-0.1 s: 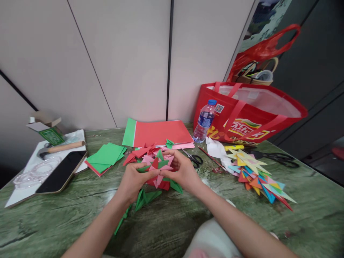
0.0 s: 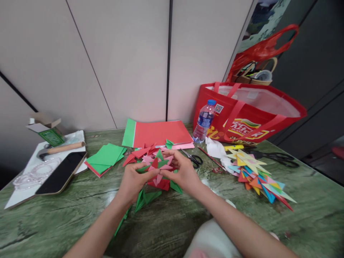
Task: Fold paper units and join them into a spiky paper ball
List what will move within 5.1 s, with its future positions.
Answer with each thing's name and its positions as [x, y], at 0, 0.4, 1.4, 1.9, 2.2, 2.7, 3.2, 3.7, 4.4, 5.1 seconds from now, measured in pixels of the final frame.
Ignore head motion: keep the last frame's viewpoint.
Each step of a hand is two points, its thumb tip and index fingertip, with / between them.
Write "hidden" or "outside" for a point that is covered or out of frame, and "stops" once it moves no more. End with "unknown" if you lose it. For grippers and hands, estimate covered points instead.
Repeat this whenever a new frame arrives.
left hand: [162, 171]/[158, 170] [161, 170]/[158, 166] [156, 172]/[153, 166] [153, 172]/[151, 167] [152, 172]/[151, 167] [153, 171]/[155, 166] [158, 173]/[160, 168] [158, 172]/[159, 169] [155, 172]/[157, 171] [158, 172]/[157, 174]
right hand: [161, 171]/[162, 156] [161, 170]/[162, 152] [163, 169]/[159, 170] [163, 170]/[160, 174] [163, 171]/[160, 174] [160, 170]/[158, 170] stops

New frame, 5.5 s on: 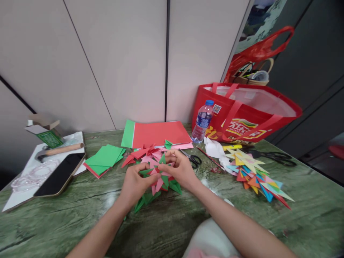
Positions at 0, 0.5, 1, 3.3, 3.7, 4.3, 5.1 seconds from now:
pink, green and red spiky origami assembly: [156, 174] [157, 175] [158, 178] [147, 162] [150, 163] [153, 168] [155, 169]
left hand: [161, 174]/[152, 176] [162, 174]/[155, 180] [163, 178]/[154, 179] [152, 165]/[150, 169] [157, 169]/[156, 171] [158, 173]/[156, 180] [154, 173]/[157, 175]
right hand: [158, 167]/[165, 158] [155, 173]/[159, 164] [159, 171]/[159, 164] unknown

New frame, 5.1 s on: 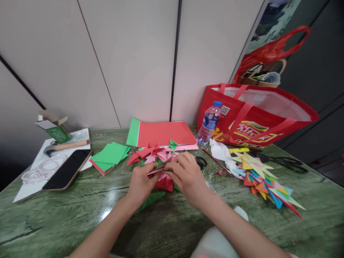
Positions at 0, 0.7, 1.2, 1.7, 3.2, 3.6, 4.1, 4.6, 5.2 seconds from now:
left hand: [161, 173]/[163, 175] [165, 173]/[167, 174] [164, 172]/[164, 176] [167, 173]/[162, 183] [166, 167]/[165, 164] [165, 166]/[163, 165] [165, 168]/[164, 169] [163, 170]/[165, 165] [161, 170]/[165, 164]
right hand: [167, 169]/[165, 170] [168, 168]/[165, 168] [167, 166]/[163, 167] [167, 167]/[173, 170] [164, 172]/[168, 155] [169, 165]/[170, 150] [168, 166]/[170, 152] [168, 169]/[166, 169] [167, 168]/[166, 169]

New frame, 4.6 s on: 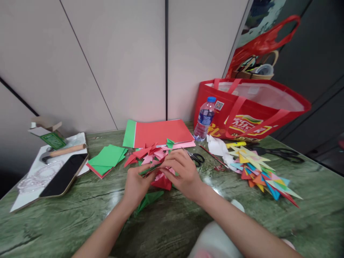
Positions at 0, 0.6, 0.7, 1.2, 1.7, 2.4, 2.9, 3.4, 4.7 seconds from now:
pink, green and red spiky origami assembly: [155, 166] [156, 167] [156, 167] [156, 168] [156, 167] [155, 167] [155, 168] [157, 168] [160, 173]
left hand: [159, 170]/[161, 165] [157, 171]/[160, 164] [157, 171]/[161, 164] [156, 172]/[160, 166] [159, 171]/[162, 166] [162, 171]/[165, 168] [161, 171]/[161, 176] [162, 171]/[163, 172] [168, 176]/[163, 181]

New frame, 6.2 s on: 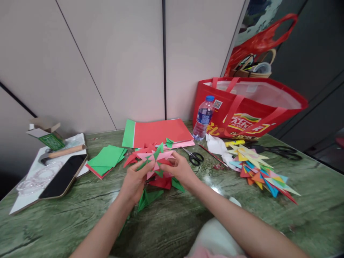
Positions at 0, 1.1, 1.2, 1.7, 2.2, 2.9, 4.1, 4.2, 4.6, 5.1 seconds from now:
pink, green and red spiky origami assembly: [155, 161] [156, 159] [154, 159] [154, 161] [156, 165] [155, 164] [156, 166] [157, 167] [158, 171] [158, 172]
left hand: [157, 163]/[157, 159] [160, 166]/[159, 169] [159, 166]/[158, 169] [156, 165]/[153, 178] [159, 170]/[159, 176] [158, 169]/[159, 176] [160, 170]/[157, 181] [161, 171]/[157, 184] [163, 173]/[157, 185] [165, 171]/[156, 183]
right hand: [159, 166]/[161, 155] [162, 163]/[164, 150] [161, 163]/[163, 151] [161, 164]/[168, 148] [163, 166]/[162, 161] [160, 165]/[159, 166] [160, 166]/[161, 169] [159, 167]/[165, 170] [157, 171]/[161, 154] [165, 166]/[158, 155]

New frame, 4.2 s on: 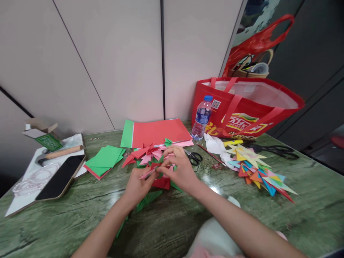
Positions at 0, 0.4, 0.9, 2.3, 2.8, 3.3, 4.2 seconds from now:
pink, green and red spiky origami assembly: [155, 168] [156, 171] [156, 172] [155, 160] [151, 163] [154, 168] [154, 168]
left hand: [160, 172]/[155, 184] [162, 173]/[156, 185] [164, 172]/[155, 183] [157, 165]/[161, 158] [157, 166]/[155, 174] [158, 171]/[157, 181] [160, 171]/[163, 174]
right hand: [157, 167]/[163, 171] [156, 171]/[159, 154] [164, 166]/[157, 155] [161, 163]/[164, 148] [159, 166]/[164, 148] [159, 170]/[156, 170] [159, 166]/[160, 167]

